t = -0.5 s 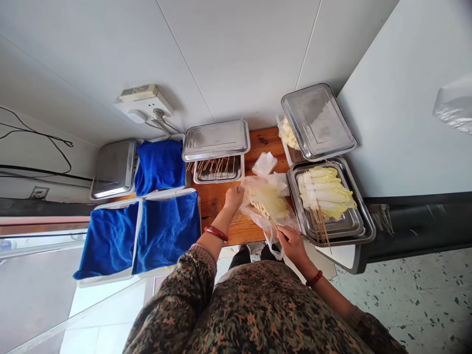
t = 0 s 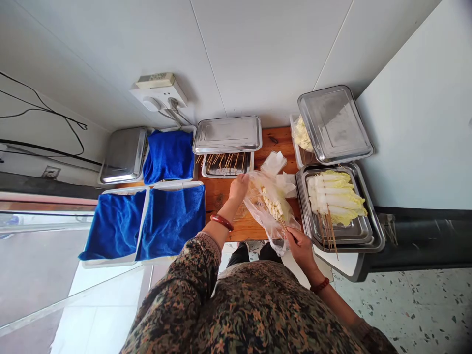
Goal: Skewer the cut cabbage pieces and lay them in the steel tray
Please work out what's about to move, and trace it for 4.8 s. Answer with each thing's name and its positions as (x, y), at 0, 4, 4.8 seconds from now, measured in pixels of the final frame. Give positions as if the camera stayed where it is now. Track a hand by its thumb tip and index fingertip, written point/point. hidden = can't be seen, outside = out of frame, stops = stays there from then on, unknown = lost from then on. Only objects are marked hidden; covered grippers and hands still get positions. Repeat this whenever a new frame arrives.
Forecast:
cabbage skewer: (272, 204) (261, 200) (263, 203)
right hand: (286, 232)/(280, 232) (274, 204)/(271, 193) (335, 218)/(328, 217)

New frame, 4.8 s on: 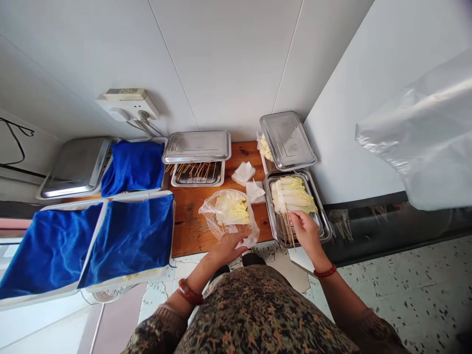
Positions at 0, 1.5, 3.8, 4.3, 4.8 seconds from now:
bunch of cabbage skewers: (292, 197) (308, 193) (231, 210) (302, 192) (290, 202)
left hand: (245, 248)/(250, 238) (232, 232)/(233, 224) unknown
right hand: (290, 216)/(287, 217) (315, 216)/(306, 219) (244, 238)/(240, 246) (302, 228)/(295, 226) (288, 227)/(285, 227)

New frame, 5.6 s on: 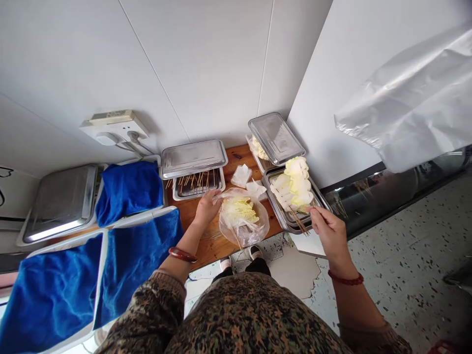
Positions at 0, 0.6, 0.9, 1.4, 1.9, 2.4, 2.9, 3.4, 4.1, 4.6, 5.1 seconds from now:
clear plastic bag: (243, 218) (239, 218) (239, 214) (242, 217) (235, 220) (234, 220) (237, 221) (241, 218) (247, 220) (246, 220) hidden
cabbage skewer: (299, 180) (249, 213) (249, 210) (242, 213) (240, 212) (240, 214) (240, 211) (242, 209) (242, 209) (242, 209) hidden
cabbage skewer: hidden hidden hidden hidden hidden hidden hidden hidden (294, 190) (292, 182) (240, 218)
left hand: (221, 199)/(222, 193) (208, 204)/(212, 201) (248, 232)/(247, 220) (245, 241)/(251, 235) (226, 218)/(225, 212) (223, 217)/(222, 213) (236, 227)/(237, 223) (241, 222)/(240, 218) (237, 208)/(236, 205) (235, 197)/(234, 191) unknown
right hand: (313, 212)/(306, 210) (262, 230)/(258, 234) (264, 227)/(259, 231) (253, 235)/(252, 240) (252, 235)/(248, 236) (238, 236)/(234, 237) (243, 234)/(240, 228) (282, 220)/(277, 218) (305, 209)/(302, 209) (315, 214)/(309, 209) (260, 245)/(256, 247)

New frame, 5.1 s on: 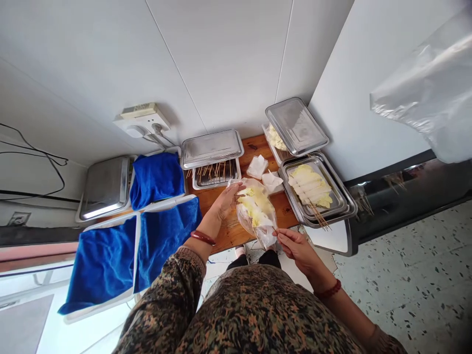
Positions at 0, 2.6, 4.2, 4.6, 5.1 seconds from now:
right hand: (276, 234)/(271, 236) (255, 228)/(254, 226) (244, 210)/(246, 202) (289, 212)/(282, 208) (317, 203)/(313, 205)

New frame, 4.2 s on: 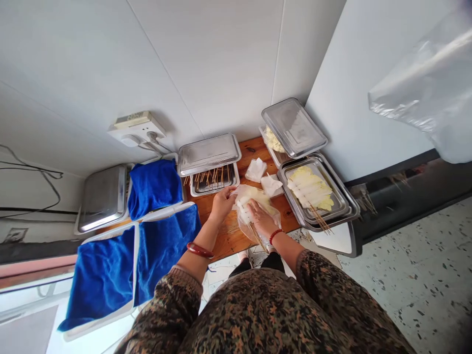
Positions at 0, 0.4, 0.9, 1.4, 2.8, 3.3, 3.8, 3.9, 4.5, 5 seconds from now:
clear plastic bag: (257, 212) (258, 213) (261, 213) (261, 213) (258, 224) (259, 217) (255, 215) stops
cabbage skewer: hidden hidden (316, 185) (334, 173) (257, 208) (259, 203) (256, 205) stops
left hand: (237, 194)/(238, 189) (239, 190)/(236, 186) (240, 189)/(235, 186) (241, 187)/(237, 186) (237, 189)/(236, 192) (246, 192)/(245, 195) (244, 187)/(244, 192) (244, 187)/(244, 192) (238, 194)/(239, 196) (243, 195)/(243, 198)
right hand: (245, 216)/(246, 208) (290, 218)/(283, 213) (319, 207)/(315, 209) (353, 202)/(345, 197) (286, 234)/(280, 233) (284, 220)/(280, 219) (273, 224)/(269, 221) (267, 225)/(264, 224) (264, 230)/(262, 230) (252, 226)/(253, 221)

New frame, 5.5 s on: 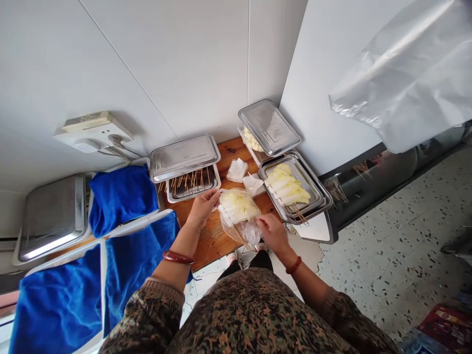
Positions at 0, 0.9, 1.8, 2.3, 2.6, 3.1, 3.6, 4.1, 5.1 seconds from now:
cabbage skewer: hidden (290, 181) (261, 189) (234, 213) (237, 211) (239, 209) (237, 211) (237, 206) (238, 203)
right hand: (260, 221)/(256, 220) (298, 205)/(294, 205) (289, 214)/(283, 213) (256, 233)/(253, 234) (256, 224)/(253, 225) (239, 231)/(237, 234) (245, 235)/(243, 236) (235, 226)/(236, 228) (301, 201)/(299, 202)

